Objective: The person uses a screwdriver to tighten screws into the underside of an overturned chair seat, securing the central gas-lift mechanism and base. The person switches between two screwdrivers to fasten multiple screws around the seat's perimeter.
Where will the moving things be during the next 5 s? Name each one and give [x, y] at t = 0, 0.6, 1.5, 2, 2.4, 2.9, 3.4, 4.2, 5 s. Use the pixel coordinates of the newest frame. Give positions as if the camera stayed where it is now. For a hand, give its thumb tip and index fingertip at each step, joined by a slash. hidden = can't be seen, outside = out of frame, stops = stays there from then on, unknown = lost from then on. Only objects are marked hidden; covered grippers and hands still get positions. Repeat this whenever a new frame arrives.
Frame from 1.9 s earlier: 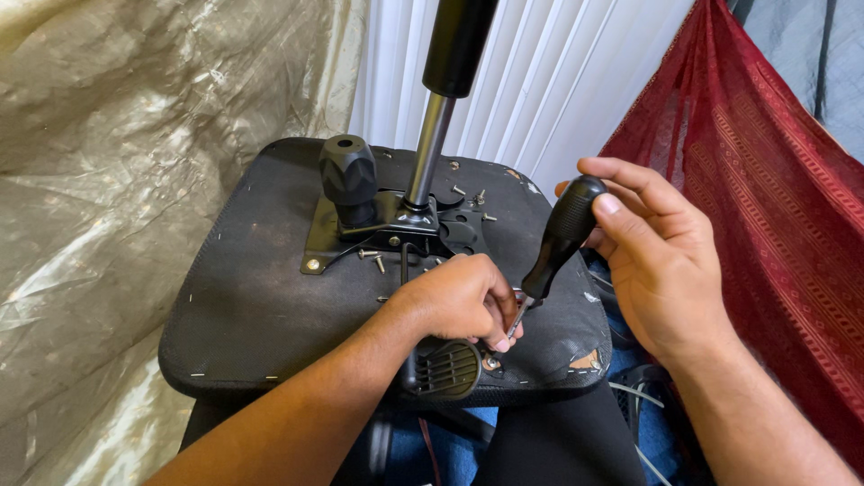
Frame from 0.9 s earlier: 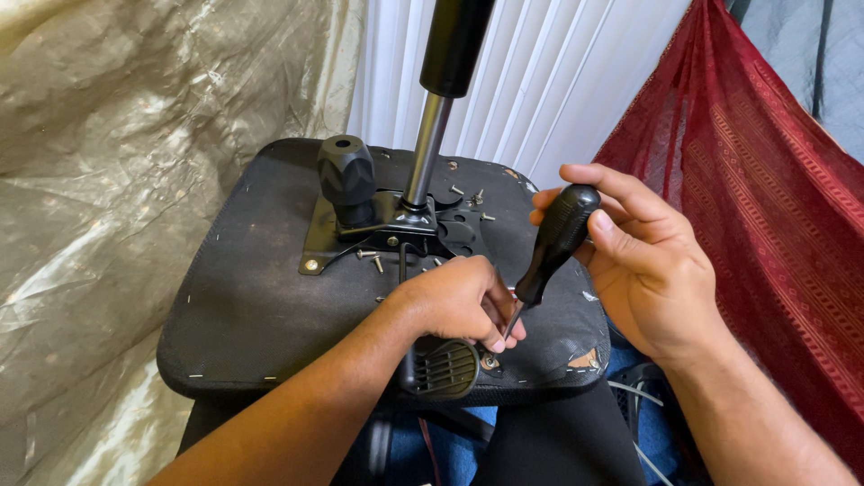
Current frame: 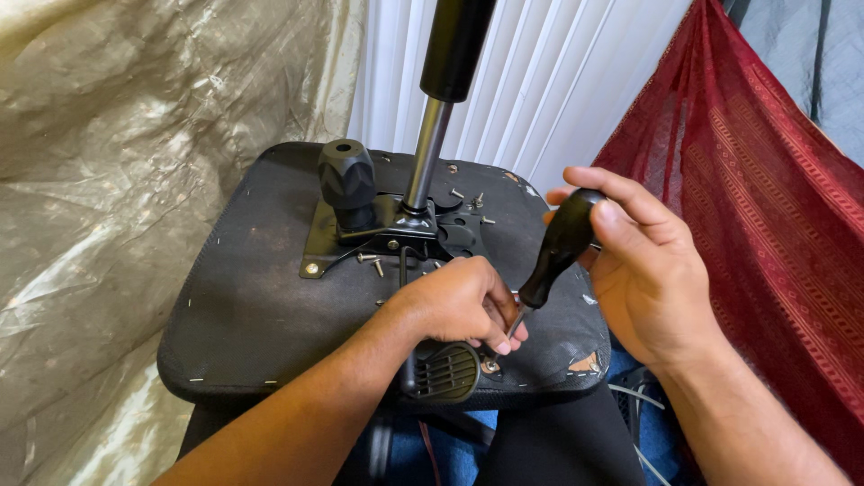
left hand: [505, 352]/[518, 335] [503, 352]/[518, 338] [509, 352]/[507, 332] [507, 346]/[520, 331] [506, 351]/[506, 329] [503, 351]/[505, 336] [498, 358]/[506, 349] [489, 370]/[502, 354] [489, 364]/[502, 359]
right hand: [608, 209]/[576, 178] [625, 207]/[578, 176] [590, 216]/[568, 179] [622, 201]/[579, 176] [593, 210]/[567, 179] [588, 210]/[569, 176] [595, 204]/[576, 177] [618, 197]/[574, 177] [587, 212]/[568, 182]

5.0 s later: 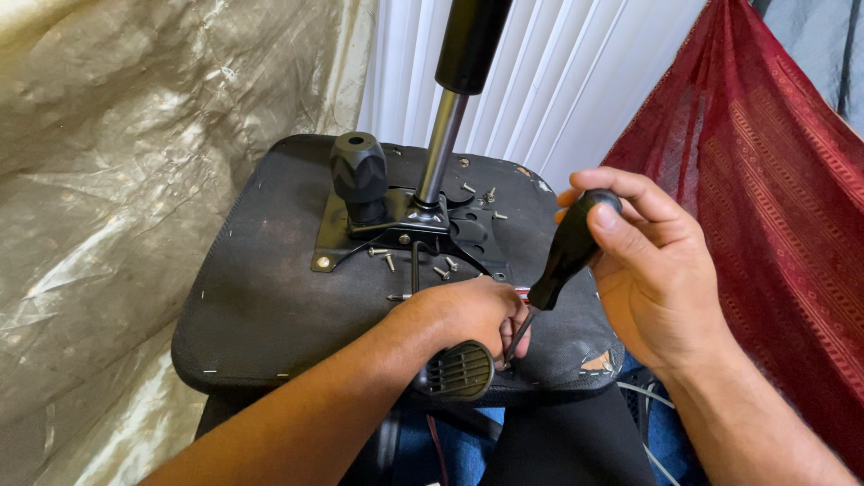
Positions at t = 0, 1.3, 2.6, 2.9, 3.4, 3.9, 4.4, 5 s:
black-handled flathead screwdriver: [562, 266] [563, 269] [571, 274] [573, 274] [577, 274] [577, 274] [604, 276] [625, 274]
left hand: [499, 364]/[512, 359] [497, 366]/[503, 355] [499, 376]/[511, 365] [498, 374]/[505, 362] [497, 375]/[504, 364] [500, 391]/[492, 371] [512, 390]/[495, 357] [496, 386]/[494, 370]
right hand: [605, 211]/[584, 181] [602, 217]/[583, 183] [580, 244]/[585, 188] [584, 241]/[580, 192] [593, 235]/[589, 190] [594, 233]/[589, 191] [622, 230]/[620, 188] [651, 229]/[647, 189]

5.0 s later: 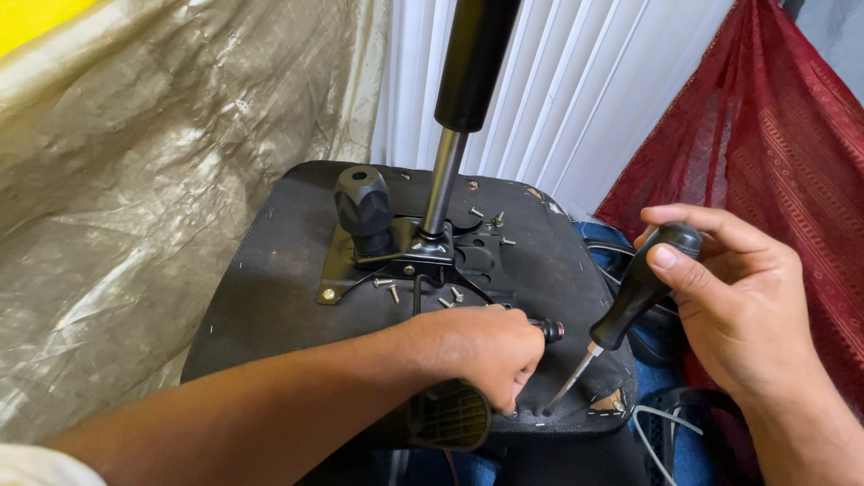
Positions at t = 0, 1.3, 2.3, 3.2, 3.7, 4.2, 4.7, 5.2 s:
black-handled flathead screwdriver: [630, 302] [622, 307] [618, 309] [589, 288] [506, 227] [417, 275] [405, 290] [394, 303]
left hand: [502, 409]/[500, 392] [519, 431]/[510, 393] [472, 292]/[484, 289] [214, 339]/[215, 299] [222, 353]/[227, 307] [273, 345]/[277, 307] [379, 381]/[392, 370] [379, 399]/[388, 387]
right hand: [657, 257]/[653, 216] [634, 270]/[636, 228] [628, 271]/[630, 226] [608, 237]/[603, 179] [518, 153]/[524, 96] [403, 235]/[415, 175] [385, 257]/[404, 198] [369, 288]/[395, 211]

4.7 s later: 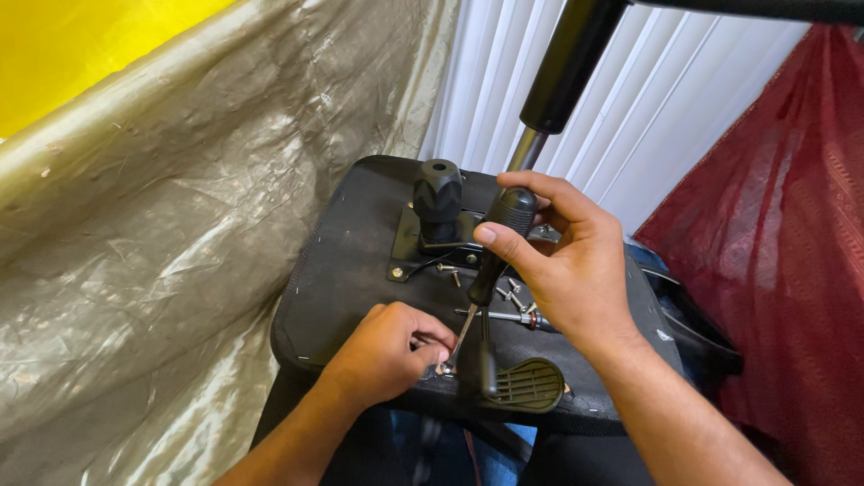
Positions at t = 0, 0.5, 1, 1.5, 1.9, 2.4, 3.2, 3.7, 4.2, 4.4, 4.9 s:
black-handled flathead screwdriver: [493, 265] [488, 273] [484, 275] [470, 280] [480, 280] [479, 284] [488, 284] stops
left hand: [443, 352]/[453, 344] [442, 368]/[451, 358] [444, 365]/[450, 361] [440, 372]/[447, 360] [441, 370]/[447, 358] [437, 370]/[445, 361] [444, 370]/[462, 352] [446, 374]/[459, 355] [445, 377]/[450, 354] stops
right hand: [479, 232]/[498, 182] [468, 257]/[496, 192] [462, 265]/[489, 196] [446, 267]/[457, 198] [456, 264]/[480, 198] [456, 273]/[481, 205] [510, 281]/[486, 221] [497, 270]/[495, 211] [507, 240]/[495, 192] [504, 242]/[501, 196] [501, 238]/[486, 195]

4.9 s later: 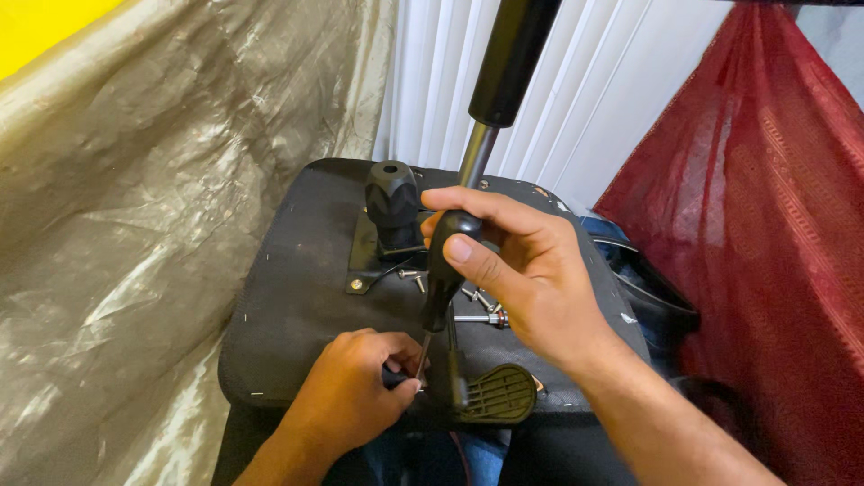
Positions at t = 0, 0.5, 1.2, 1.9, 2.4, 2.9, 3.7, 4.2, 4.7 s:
left hand: [418, 388]/[417, 367] [421, 385]/[413, 369] [419, 386]/[419, 363] [422, 382]/[418, 365] [421, 387]/[425, 360] [421, 388]/[420, 364] [420, 372]/[435, 350] [427, 374]/[430, 357] [426, 377]/[437, 352]
right hand: [449, 245]/[431, 201] [460, 234]/[426, 202] [457, 240]/[431, 200] [477, 234]/[444, 204] [497, 228]/[463, 193] [479, 232]/[450, 191] [457, 241]/[423, 202] [436, 261]/[423, 215] [473, 236]/[440, 201]

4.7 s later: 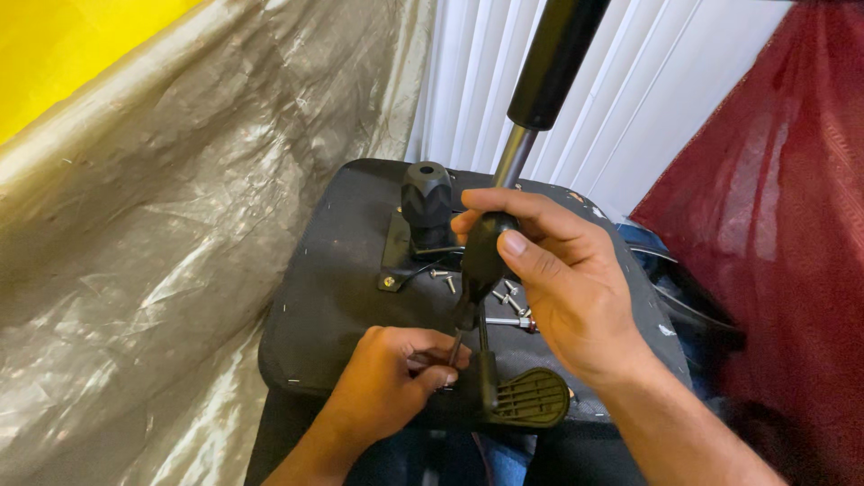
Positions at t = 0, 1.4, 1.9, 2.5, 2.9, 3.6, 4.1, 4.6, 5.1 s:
black-handled flathead screwdriver: [477, 283] [479, 286] [477, 283] [475, 284] [476, 284] [487, 287] [484, 289] [470, 294] [458, 296]
left hand: [453, 377]/[465, 353] [450, 370]/[461, 350] [453, 373]/[462, 351] [444, 363]/[458, 352] [450, 369]/[456, 355] [435, 371]/[463, 343] [448, 366]/[460, 355] [446, 387]/[457, 360] [446, 385]/[456, 359]
right hand: [510, 239]/[476, 204] [523, 228]/[485, 203] [525, 220]/[481, 191] [489, 230]/[466, 200] [509, 221]/[465, 195] [510, 230]/[478, 194] [501, 234]/[476, 205] [504, 236]/[464, 210] [463, 262]/[442, 212]

